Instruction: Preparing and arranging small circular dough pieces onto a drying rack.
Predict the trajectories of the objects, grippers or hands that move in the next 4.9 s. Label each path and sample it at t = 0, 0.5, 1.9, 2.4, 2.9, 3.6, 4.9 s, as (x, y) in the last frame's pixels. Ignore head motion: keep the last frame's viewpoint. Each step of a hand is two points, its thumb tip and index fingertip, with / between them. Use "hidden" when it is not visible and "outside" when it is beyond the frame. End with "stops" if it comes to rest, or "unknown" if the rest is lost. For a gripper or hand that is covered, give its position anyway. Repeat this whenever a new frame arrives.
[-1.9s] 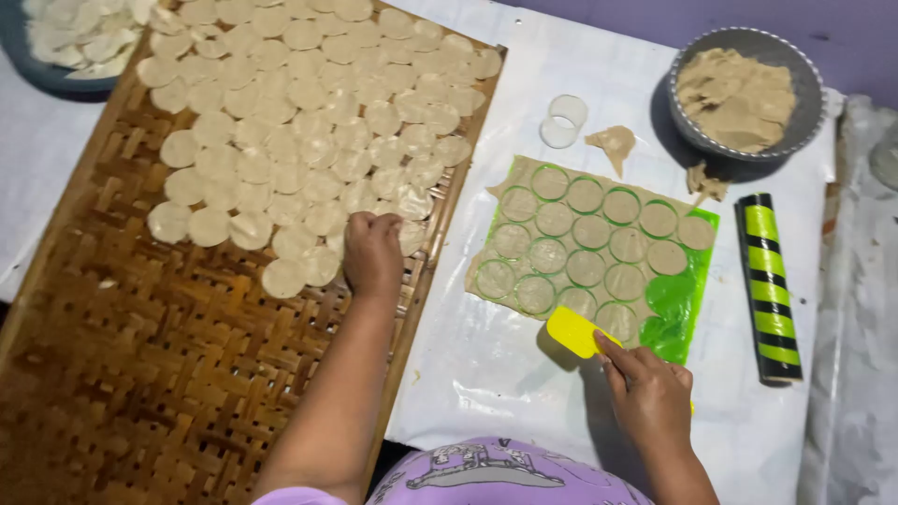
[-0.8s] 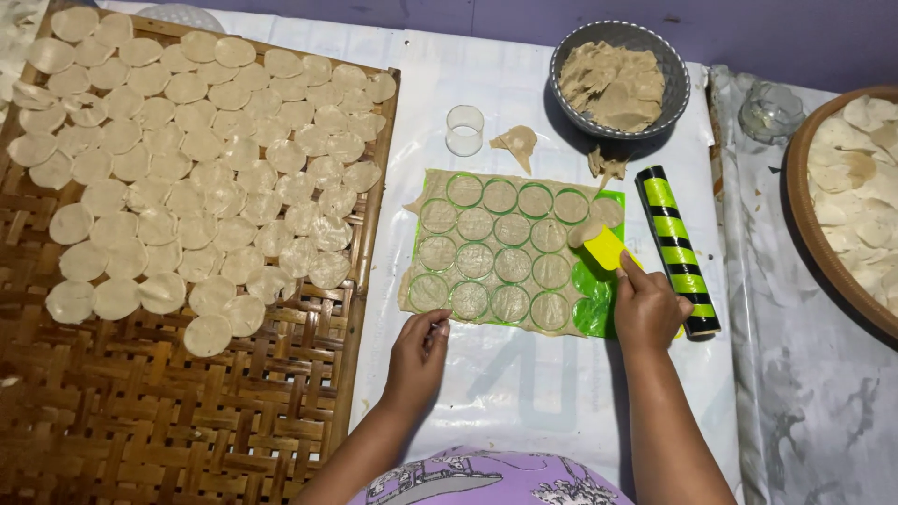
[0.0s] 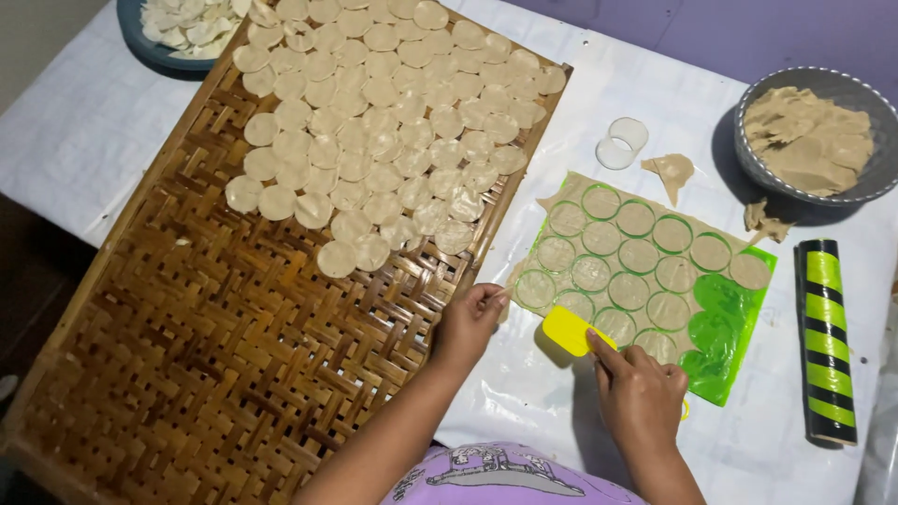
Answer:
yellow spatula: (572, 332) (569, 339) (777, 292) (607, 315) (556, 328) (567, 328) (755, 289)
round dough piece: (498, 297) (428, 256) (420, 249) stops
round dough piece: (751, 271) (751, 271) (758, 270) (565, 298) (514, 316) (394, 266) (393, 266)
left hand: (503, 302)/(502, 299) (414, 260)/(417, 248) (511, 330)/(517, 310) (515, 287)/(539, 289) (501, 312)/(501, 292) (378, 275)/(369, 246) (498, 334)/(509, 307)
right hand: (598, 360)/(594, 337) (597, 367)/(592, 345) (784, 323)/(788, 312) (629, 347)/(621, 318) (583, 356)/(573, 331) (596, 359)/(590, 333) (768, 317)/(768, 309)

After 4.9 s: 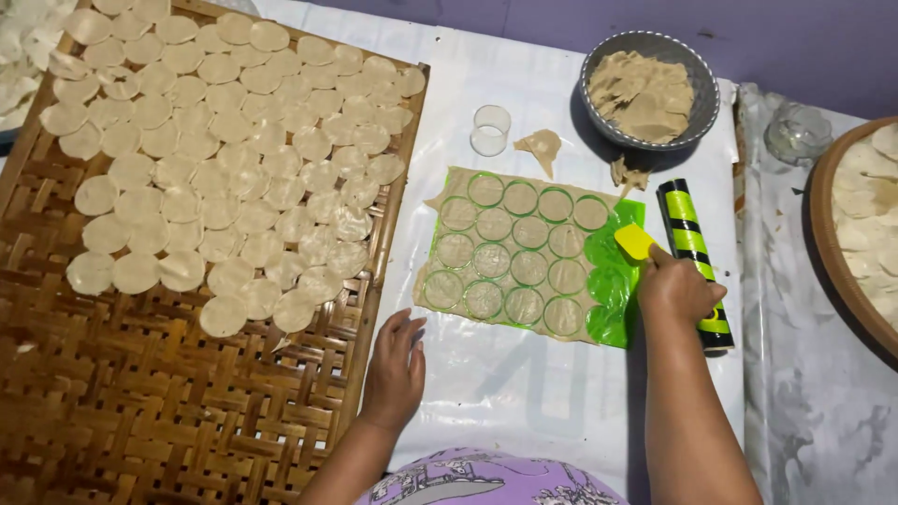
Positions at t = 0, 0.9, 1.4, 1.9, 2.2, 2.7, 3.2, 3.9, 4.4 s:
yellow spatula: (636, 243) (597, 193) (564, 153) (668, 182) (635, 182) (556, 164) (635, 243) (621, 227) (513, 264)
round dough piece: (589, 213) (589, 213) (589, 213) (589, 213) (589, 213) (589, 213) (589, 213) (590, 211) (478, 257)
crumpled dough scrap: (627, 174) (627, 174) (627, 174) (627, 174) (620, 167) (566, 131) stops
left hand: (418, 350)/(421, 321) (421, 351)/(426, 328) (423, 349)/(428, 324) (423, 349)/(428, 326) (422, 349)/(428, 327) (422, 350)/(428, 328) (423, 350)/(429, 330) (421, 351)/(426, 331) (407, 297)/(442, 297)
right hand: (651, 265)/(651, 257) (619, 206)/(615, 193) (580, 171)/(572, 160) (657, 200)/(689, 196) (644, 212)/(656, 186) (572, 192)/(569, 183) (641, 266)/(650, 257) (624, 252)/(633, 241) (540, 301)/(532, 272)

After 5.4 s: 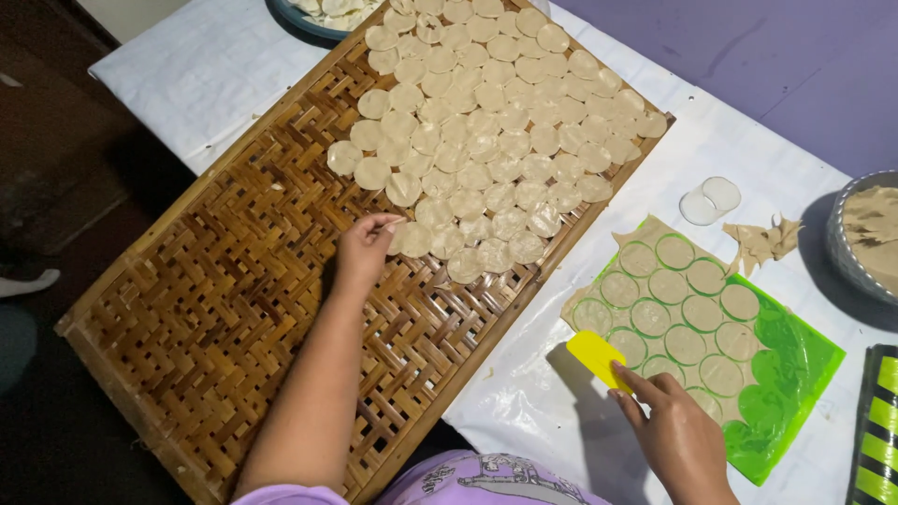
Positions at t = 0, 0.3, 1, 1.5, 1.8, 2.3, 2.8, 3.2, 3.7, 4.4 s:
yellow spatula: (599, 358) (600, 361) (717, 395) (782, 406) (797, 387) (790, 345) (797, 458) (754, 458) (727, 471) (692, 401)
left hand: (389, 234)/(395, 222) (394, 215)/(402, 211) (462, 253)/(451, 217) (570, 371)/(586, 352) stops
right hand: (616, 399)/(619, 377) (617, 404)/(621, 382) (720, 435)/(746, 413) (775, 442)/(797, 428) (792, 411)/(806, 408) (784, 371)/(799, 366) outside/(813, 482) (754, 500)/(770, 472) outside/(740, 484) (694, 439)/(717, 400)

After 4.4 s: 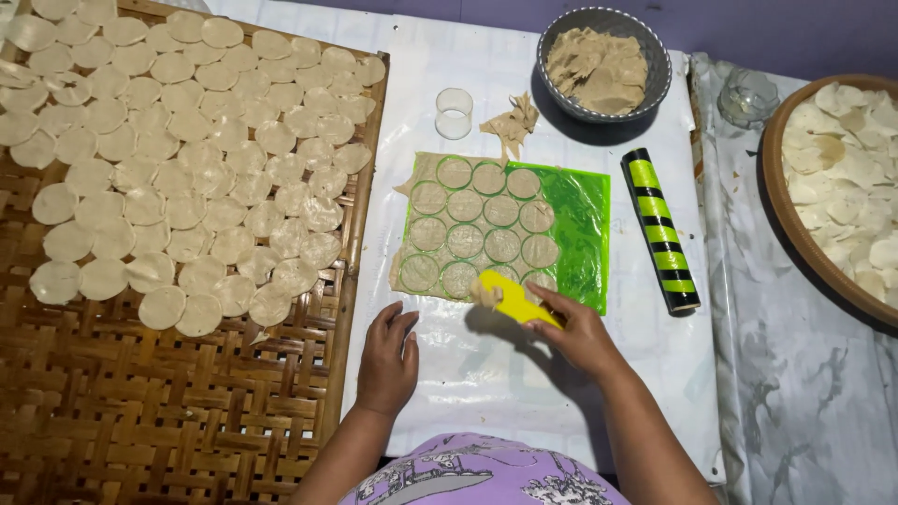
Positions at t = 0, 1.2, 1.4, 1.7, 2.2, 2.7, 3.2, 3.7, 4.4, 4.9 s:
yellow spatula: (511, 297) (582, 246) (583, 278) (569, 274) (561, 261) (477, 306) (448, 315) (449, 313) (471, 305) (560, 253)
round dough piece: (539, 251) (539, 251) (539, 251) (539, 251) (533, 254) (441, 305) (341, 308) (126, 303) (92, 317) (92, 317)
left hand: (411, 336)/(417, 316) (407, 341)/(410, 317) (407, 340)/(411, 317) (406, 342)/(410, 319) (401, 334)/(405, 313) (403, 292)/(434, 300) (326, 315)/(325, 305) (101, 322)/(102, 305) (88, 335)/(38, 310) (344, 322)/(329, 285)
right hand: (526, 326)/(526, 284) (607, 266)/(606, 258) (606, 297)/(607, 289) (592, 294)/(591, 284) (586, 285)/(578, 273) (517, 322)/(498, 305) (483, 332)/(474, 318) (486, 329)/(475, 317) (505, 326)/(495, 309) (580, 274)/(576, 265)

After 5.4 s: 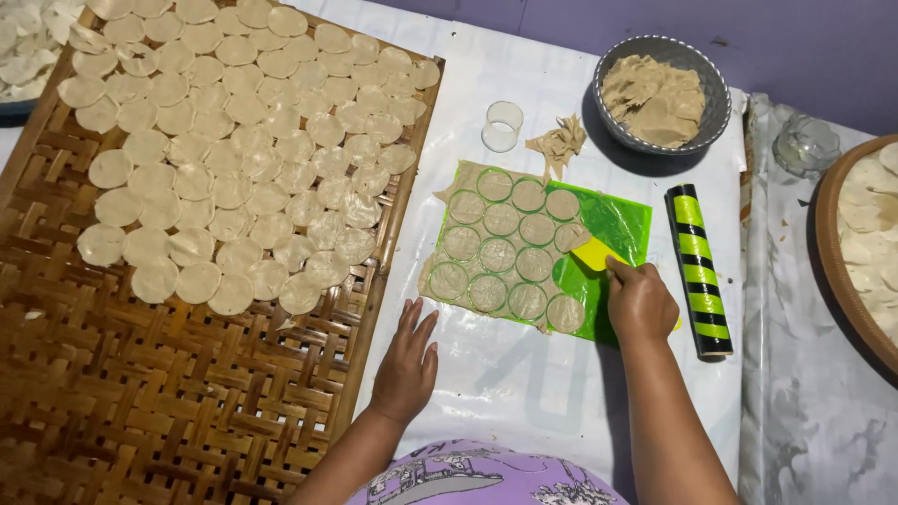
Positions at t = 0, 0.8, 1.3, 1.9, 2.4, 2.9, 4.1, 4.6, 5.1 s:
yellow spatula: (595, 252) (473, 318) (462, 296) (471, 277) (564, 137) (575, 127) (597, 269) (586, 237) (581, 230)
round dough piece: (570, 237) (436, 310) (444, 325) (452, 350) (375, 326) (109, 260) (83, 131) (59, 147) (59, 147)
left hand: (432, 348)/(435, 314) (413, 305)/(425, 295) (429, 310)/(443, 305) (444, 324)/(455, 327) (375, 324)/(377, 308) (105, 266)/(96, 250) (69, 124)/(13, 110) (320, 248)/(312, 215) (427, 335)/(431, 304)
right hand: (612, 276)/(612, 265) (509, 336)/(490, 319) (459, 329)/(465, 310) (463, 322)/(464, 316) (546, 174)/(546, 180) (575, 148)/(582, 150) (592, 277)/(593, 278) (600, 256)/(606, 247) (595, 247)/(598, 235)

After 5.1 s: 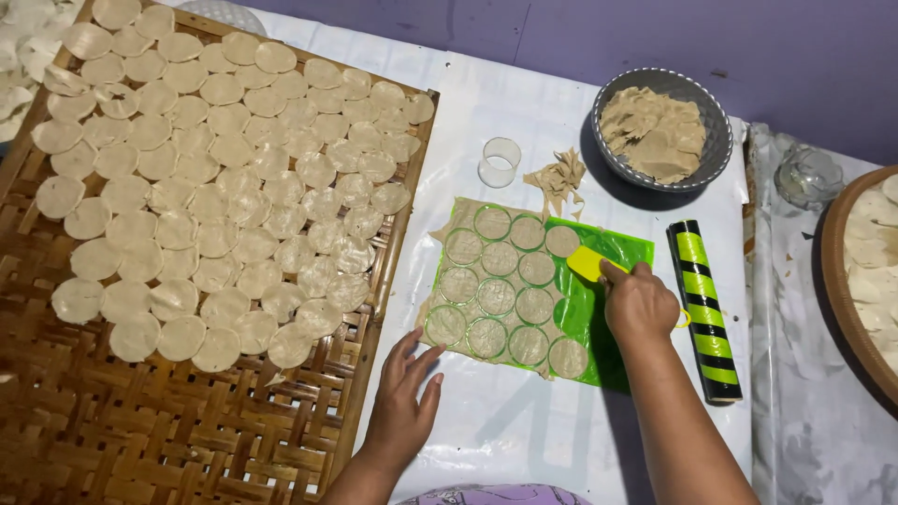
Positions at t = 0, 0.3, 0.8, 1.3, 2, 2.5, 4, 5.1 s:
yellow spatula: (591, 264) (586, 251) (470, 338) (446, 326) (485, 332) (468, 334) (574, 274) (493, 356)
round dough piece: (563, 241) (559, 241) (434, 336) (263, 315) (49, 160) (39, 159) (17, 185) (17, 185)
round dough piece: (536, 268) (536, 268) (536, 268) (536, 268) (536, 268) (536, 268) (536, 268) (455, 333)
left hand: (440, 382)/(443, 349) (439, 374)/(442, 344) (404, 320)/(428, 323) (233, 316)/(250, 309) (9, 158)/(14, 149) (13, 154)/outside (434, 380)/(443, 367) (435, 349)/(436, 338)
right hand: (606, 282)/(608, 268) (602, 274)/(603, 256) (510, 355)/(489, 332) (485, 346)/(466, 324) (502, 332)/(497, 314) (495, 347)/(489, 328) (602, 280)/(589, 270) (530, 367)/(514, 351)

